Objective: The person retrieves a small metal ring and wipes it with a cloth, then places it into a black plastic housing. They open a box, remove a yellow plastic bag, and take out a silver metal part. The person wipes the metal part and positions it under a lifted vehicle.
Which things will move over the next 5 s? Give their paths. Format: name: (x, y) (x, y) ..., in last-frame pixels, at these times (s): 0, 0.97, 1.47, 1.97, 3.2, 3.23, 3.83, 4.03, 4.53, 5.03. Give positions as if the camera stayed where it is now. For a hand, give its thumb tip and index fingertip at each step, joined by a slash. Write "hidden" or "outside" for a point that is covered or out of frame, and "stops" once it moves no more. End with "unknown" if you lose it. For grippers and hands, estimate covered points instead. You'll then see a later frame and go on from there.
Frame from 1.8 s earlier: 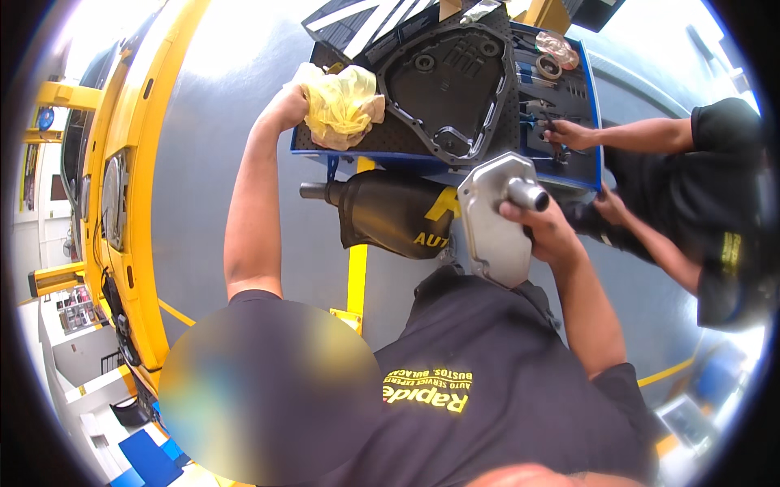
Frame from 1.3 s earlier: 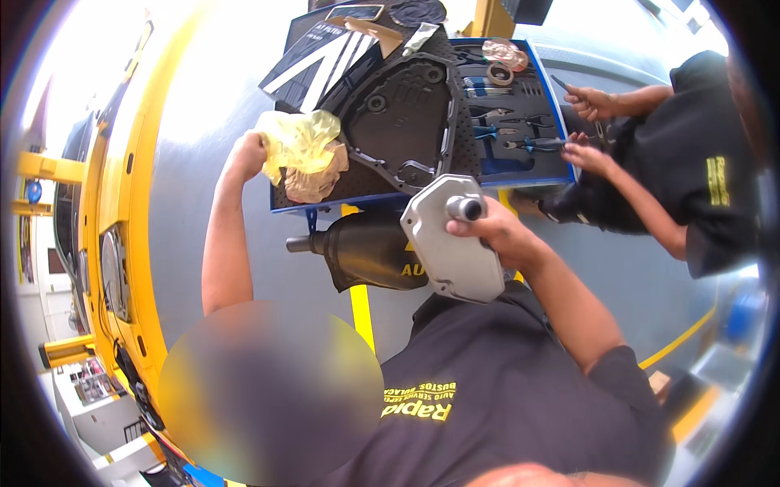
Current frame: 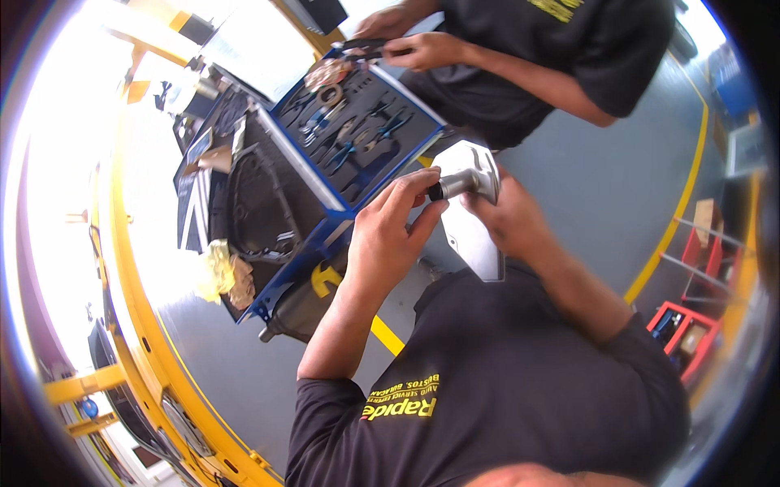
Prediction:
silver metal transmission filter: (470, 207) (673, 175) (710, 121) (727, 86) hidden hidden hidden hidden hidden hidden
left hand: (443, 208)/(433, 178) (677, 146)/(682, 136) (714, 109)/(715, 106) unknown
right hand: (469, 193)/(466, 175) (672, 157)/(665, 150) (711, 118)/(706, 115) (729, 87)/(726, 84) unknown

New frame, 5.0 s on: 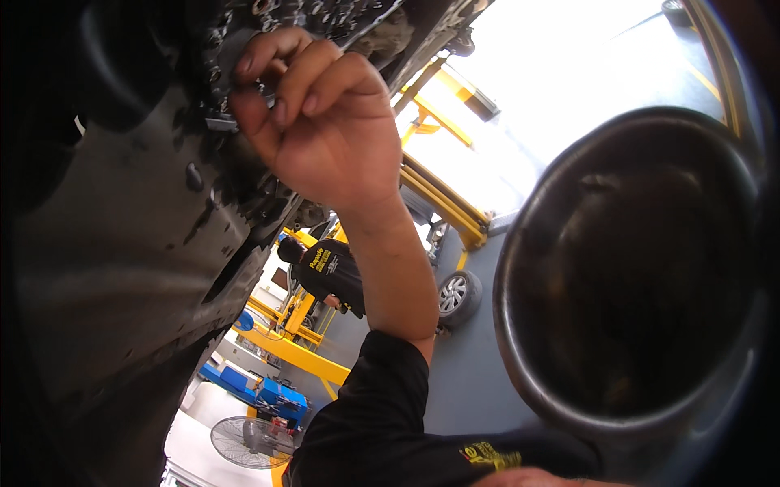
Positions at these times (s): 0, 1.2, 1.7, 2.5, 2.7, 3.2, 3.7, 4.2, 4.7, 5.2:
silver metal transmission filter: hidden (384, 445) (346, 391) (327, 329) (327, 331) (325, 328) (322, 318) (324, 319) (318, 326) (338, 368)
crumpled pink and tan rag: hidden hidden hidden (332, 282) (332, 282) (332, 282) (338, 283) (326, 282) (312, 334) (322, 378)
left hand: (247, 112)/(248, 63) (368, 485)/(384, 478) (332, 394)/(347, 386) (318, 333)/(325, 327) (317, 335)/(325, 331) (315, 329)/(324, 335) (313, 319)/(321, 325) (313, 321)/(322, 327) (312, 322)/(317, 339) (336, 364)/(340, 375)
right hand: (264, 113)/(283, 63) (392, 451)/(405, 431) (353, 395)/(361, 382) (357, 283)/(358, 283) (334, 283)/(336, 283) (333, 289)/(333, 288) (341, 286)/(341, 285) (326, 279)/(328, 281) (316, 335)/(317, 342) (326, 378)/(325, 384)

